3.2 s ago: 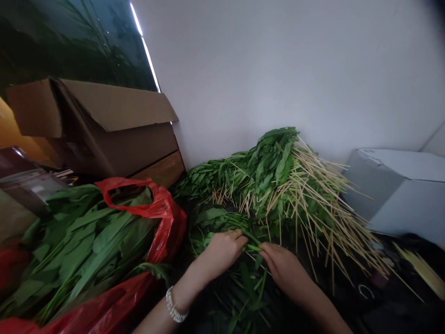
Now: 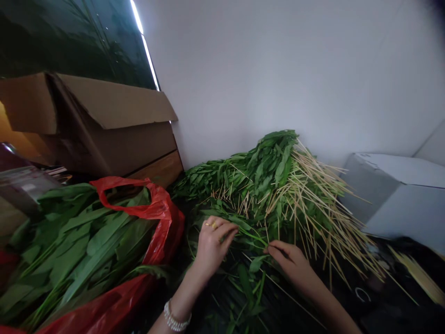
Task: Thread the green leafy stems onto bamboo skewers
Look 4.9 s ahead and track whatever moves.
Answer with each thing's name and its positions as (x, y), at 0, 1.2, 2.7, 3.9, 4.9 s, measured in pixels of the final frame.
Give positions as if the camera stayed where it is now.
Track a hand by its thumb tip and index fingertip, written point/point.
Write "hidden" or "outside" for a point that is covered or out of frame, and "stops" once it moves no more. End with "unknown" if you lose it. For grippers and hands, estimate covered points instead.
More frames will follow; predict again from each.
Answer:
green leafy stem: (247, 235) (250, 243) (249, 246) (251, 238) (256, 255)
handful of leafy stem pieces: hidden hidden hidden (211, 221) (243, 256)
left hand: (236, 230)/(238, 228) (243, 242)/(243, 238) (240, 245)/(242, 245) (211, 212)/(217, 220) (247, 260)/(250, 256)
right hand: (268, 246)/(265, 256) (263, 251)/(260, 257) (265, 254)/(256, 254) (267, 247)/(268, 261) (265, 250)/(271, 269)

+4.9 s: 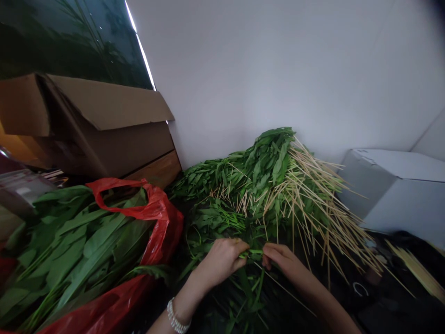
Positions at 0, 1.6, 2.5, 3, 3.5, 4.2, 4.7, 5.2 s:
handful of leafy stem pieces: (242, 254) (200, 247) (196, 246) (230, 270) (182, 245) (194, 242) (204, 241) (195, 224)
left hand: (246, 258)/(249, 254) (204, 246)/(208, 243) (201, 244)/(200, 244) (241, 265)/(244, 267) (194, 238)/(204, 239) (199, 240)/(202, 240) (207, 245)/(207, 247) (203, 219)/(205, 224)
right hand: (263, 247)/(269, 267) (263, 283)/(272, 288) (257, 259)/(256, 264) (249, 267)/(241, 246) (249, 270)/(244, 268) (249, 267)/(244, 272) stops

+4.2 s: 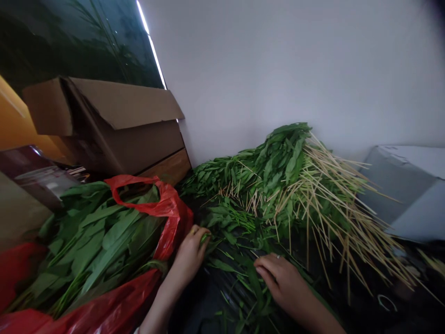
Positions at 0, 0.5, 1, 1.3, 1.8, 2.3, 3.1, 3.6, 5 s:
handful of leafy stem pieces: (204, 239) (214, 238) (205, 221) (218, 236) (213, 241) (243, 256) (229, 236) (198, 205) (239, 219)
short sprig with a leaf: hidden hidden hidden hidden hidden (262, 250) (256, 266) (283, 296) (293, 287)
left hand: (209, 237)/(212, 238) (217, 243)/(217, 244) (213, 217)/(215, 222) (226, 240)/(222, 237) (216, 244)/(217, 244) (251, 258)/(252, 261) (236, 231)/(242, 230) (201, 199)/(206, 193) (238, 254)/(238, 256)
right hand: (260, 268)/(255, 273) (260, 267)/(255, 273) (260, 268)/(256, 274) (261, 268)/(256, 274) (260, 269)/(256, 275) (259, 259)/(253, 250) (272, 248)/(263, 237) (262, 257)/(256, 260) (275, 249)/(268, 251)

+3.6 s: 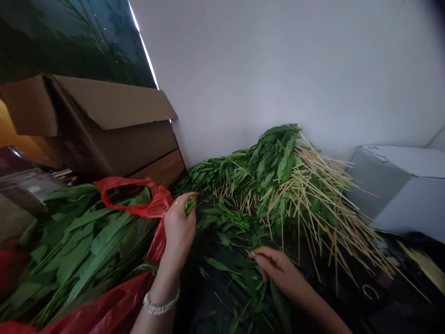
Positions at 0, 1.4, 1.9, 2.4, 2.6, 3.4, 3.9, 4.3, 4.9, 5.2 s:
handful of leafy stem pieces: (190, 206) (230, 218) (230, 218) (230, 218) (230, 218) hidden hidden hidden hidden hidden
short sprig with a leaf: (275, 292) (284, 282) (284, 285) (284, 282) (283, 282) (291, 274) (288, 281) (270, 288) stops
long green leafy stem: hidden hidden hidden hidden hidden hidden (220, 235) (266, 250) (259, 246) (263, 252)
left hand: (194, 199)/(198, 194) (231, 253)/(232, 255) (230, 230)/(231, 229) (214, 207)/(211, 199) (211, 202)/(206, 192) outside/(242, 323) (208, 256)/(208, 254) (259, 255)/(261, 250) (234, 237)/(236, 238) (248, 253)/(252, 246)
right hand: (255, 255)/(249, 259) (267, 247)/(260, 249) (265, 247)/(259, 250) (266, 246)/(259, 248) (267, 246)/(259, 248) (279, 238)/(270, 238) (272, 244)/(264, 242) (270, 244)/(259, 243) (273, 243)/(269, 240) (267, 248)/(263, 249)

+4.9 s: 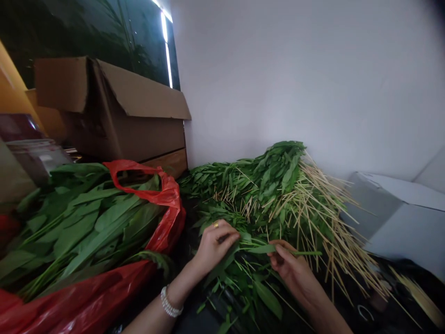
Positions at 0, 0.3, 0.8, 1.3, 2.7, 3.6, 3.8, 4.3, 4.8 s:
bunch of leafy sprigs: hidden hidden hidden hidden hidden (228, 238) (233, 254) (212, 231) (229, 236)
left hand: (239, 235)/(240, 237) (250, 254)/(254, 248) (246, 247)/(247, 244) (240, 243)/(242, 244) (242, 247)/(244, 249) (243, 240)/(244, 239) (247, 255)/(254, 252) (223, 225)/(226, 232) (235, 231)/(238, 238)
right hand: (277, 246)/(272, 244) (270, 251)/(265, 252) (268, 255)/(270, 251) (270, 249)/(267, 248) (276, 245)/(269, 242) (270, 247)/(263, 245) (268, 249)/(260, 247) (271, 247)/(264, 244) (266, 248)/(259, 249)

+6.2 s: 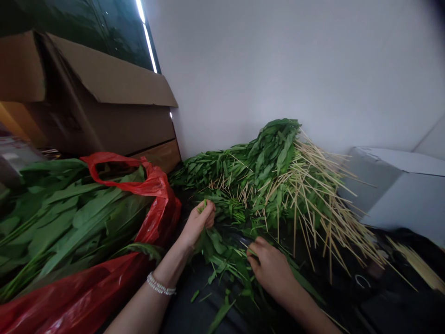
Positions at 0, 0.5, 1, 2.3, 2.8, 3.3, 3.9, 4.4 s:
bunch of leafy sprigs: (207, 227) (224, 233) (204, 228) (193, 207) (194, 206) (197, 205) (203, 207) (204, 208)
left hand: (214, 203)/(213, 210) (241, 231)/(242, 232) (201, 196)/(201, 198) (199, 202)/(202, 200) (200, 203)/(204, 202) (202, 203)/(206, 203) (208, 205)/(211, 205) (208, 206)/(212, 206)
right hand: (253, 255)/(249, 258) (253, 244)/(251, 246) (245, 268)/(241, 253) (271, 229)/(266, 230) (275, 252)/(265, 247) (282, 245)/(268, 238) (277, 233)/(262, 229) (265, 237)/(250, 233)

